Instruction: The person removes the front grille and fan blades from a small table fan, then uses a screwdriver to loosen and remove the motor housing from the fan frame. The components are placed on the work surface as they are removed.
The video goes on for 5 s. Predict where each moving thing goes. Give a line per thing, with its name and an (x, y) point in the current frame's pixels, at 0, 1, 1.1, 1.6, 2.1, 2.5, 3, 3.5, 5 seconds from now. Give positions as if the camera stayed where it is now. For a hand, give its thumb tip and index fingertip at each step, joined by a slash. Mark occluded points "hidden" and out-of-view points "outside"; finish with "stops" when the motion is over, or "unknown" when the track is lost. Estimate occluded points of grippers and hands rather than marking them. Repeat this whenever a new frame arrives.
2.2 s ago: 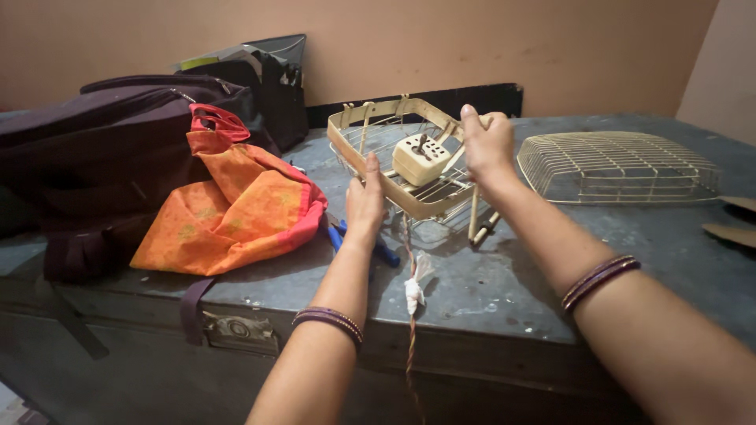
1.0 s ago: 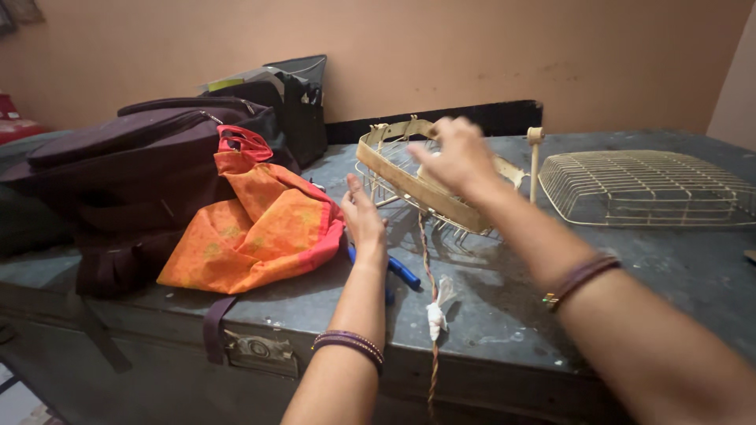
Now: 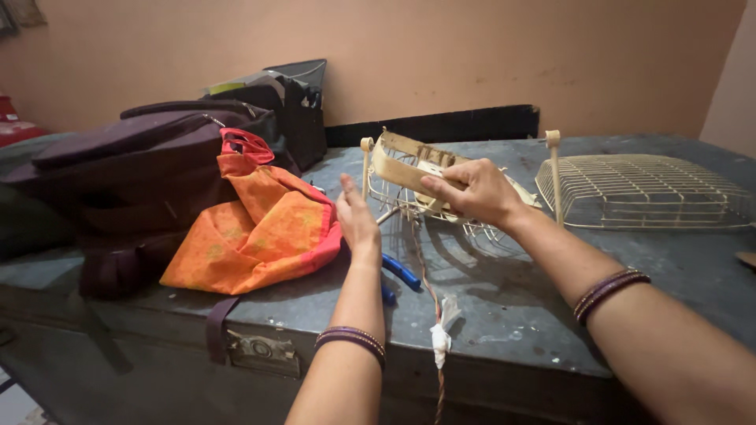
cream fan frame with motor and rear grille: (439, 187) (464, 187) (467, 185) (450, 178) (457, 185) (450, 179) (450, 174) (452, 176) (458, 172)
cream tubular fan stand: (558, 210) (558, 225) (561, 224) (553, 214) (552, 216) (547, 212) (543, 212) (543, 210) (521, 207)
left hand: (343, 175)/(353, 186) (351, 171)/(376, 200) (351, 171)/(372, 204) (361, 184)/(367, 205) (355, 181)/(352, 188) (359, 140)/(356, 144) (369, 142)/(362, 147) (368, 143)/(361, 148) (505, 171)/(472, 160)
right hand: (425, 182)/(438, 199) (391, 164)/(411, 175) (395, 163)/(415, 174) (421, 162)/(444, 171) (399, 154)/(419, 168) (432, 134)/(442, 162) (434, 127)/(454, 157) (454, 125)/(467, 147) (580, 163)/(566, 169)

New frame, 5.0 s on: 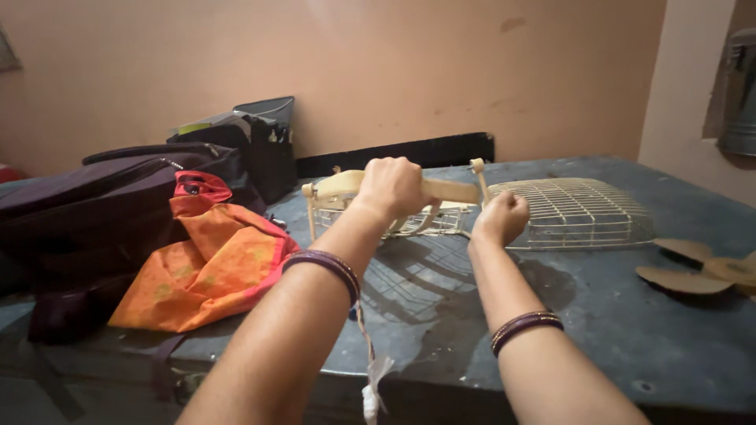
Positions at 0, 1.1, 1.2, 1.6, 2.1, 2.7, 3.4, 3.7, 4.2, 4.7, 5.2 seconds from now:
cream fan frame with motor and rear grille: (398, 203) (401, 190) (401, 187) (398, 170) (394, 160) (404, 176) (407, 176) (407, 170) (413, 167) (410, 160) (421, 151)
cream tubular fan stand: (463, 233) (442, 223) (442, 224) (439, 223) (468, 232) (468, 232) (409, 234) stops
left hand: (438, 202)/(411, 192) (434, 183)/(403, 172) (437, 177)/(405, 167) (433, 142)/(399, 137) (426, 129)/(391, 130) (441, 155)/(406, 153) (313, 169)/(322, 165) (315, 181)/(317, 174) (316, 182)/(318, 183) stops
right hand: (510, 191)/(501, 197) (473, 175)/(476, 185) (483, 174)/(475, 191) (494, 176)/(489, 187) (443, 175)/(440, 188) (445, 173)/(397, 175) (441, 172)/(401, 181) (441, 168)/(404, 178) (444, 166)/(410, 167) (439, 161)/(401, 149) (449, 153)/(411, 141)

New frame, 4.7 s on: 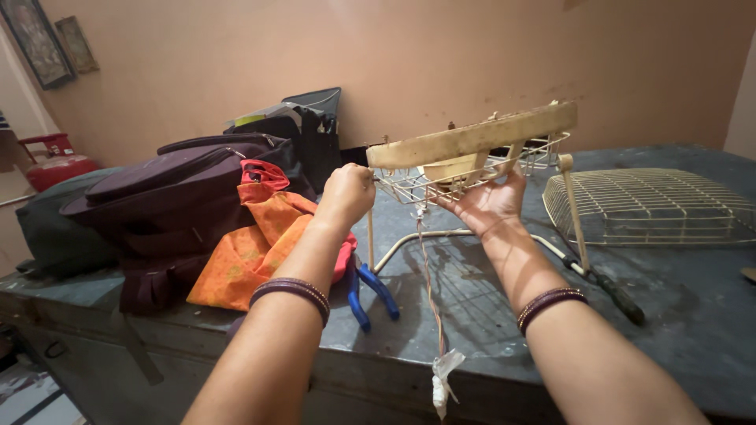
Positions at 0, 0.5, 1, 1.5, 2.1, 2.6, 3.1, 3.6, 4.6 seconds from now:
cream fan frame with motor and rear grille: (470, 153) (483, 143) (459, 131) (449, 142) (450, 134) (448, 133) (455, 144) (449, 158) (446, 194)
cream tubular fan stand: (461, 233) (462, 233) (474, 250) (474, 250) (474, 250) (474, 250) (474, 250) (501, 246) (502, 196)
left hand: (370, 180)/(373, 178) (371, 178)/(371, 177) (349, 158)/(364, 165) (349, 124)/(377, 155) (347, 165)/(363, 162) (335, 162)/(348, 157) (348, 169)/(356, 170) (356, 172)/(359, 173) (373, 205)/(375, 205)
right hand: (504, 154)/(460, 141) (516, 145)/(471, 132) (500, 141)/(458, 124) (508, 142)/(452, 130) (507, 137)/(468, 150) (539, 155)/(521, 176) (583, 210)/(605, 215) (543, 209)/(549, 236) (519, 179)/(511, 186)

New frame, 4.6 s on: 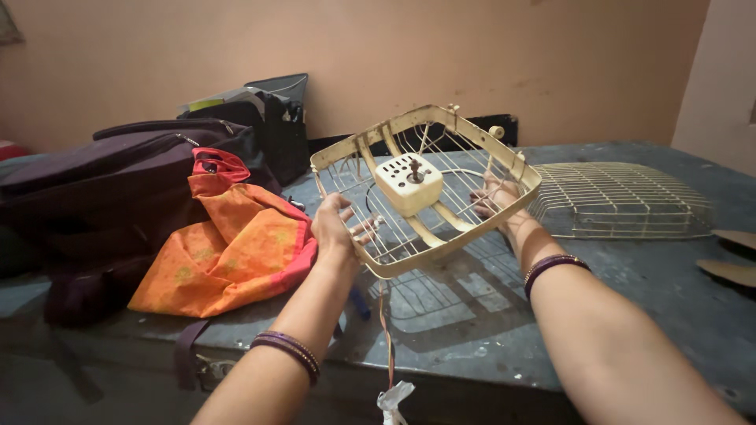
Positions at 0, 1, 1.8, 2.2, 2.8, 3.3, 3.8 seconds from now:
cream fan frame with motor and rear grille: (419, 187) (414, 207) (431, 197) (440, 206) (454, 200) (443, 210) (426, 211)
cream tubular fan stand: (475, 189) (512, 200) (512, 200) (512, 200) (512, 200) hidden hidden
left hand: (343, 199)/(345, 198) (360, 215)/(317, 188) (426, 197)/(342, 171) (451, 232)/(401, 174) (379, 161)/(364, 130) (442, 137)/(381, 114) (380, 148)/(365, 126)
right hand: (490, 171)/(482, 178) (420, 170)/(430, 156) (358, 111)/(353, 128) (435, 102)/(420, 118) (510, 97)/(493, 111) (468, 119)/(454, 136) (447, 127)/(435, 147)

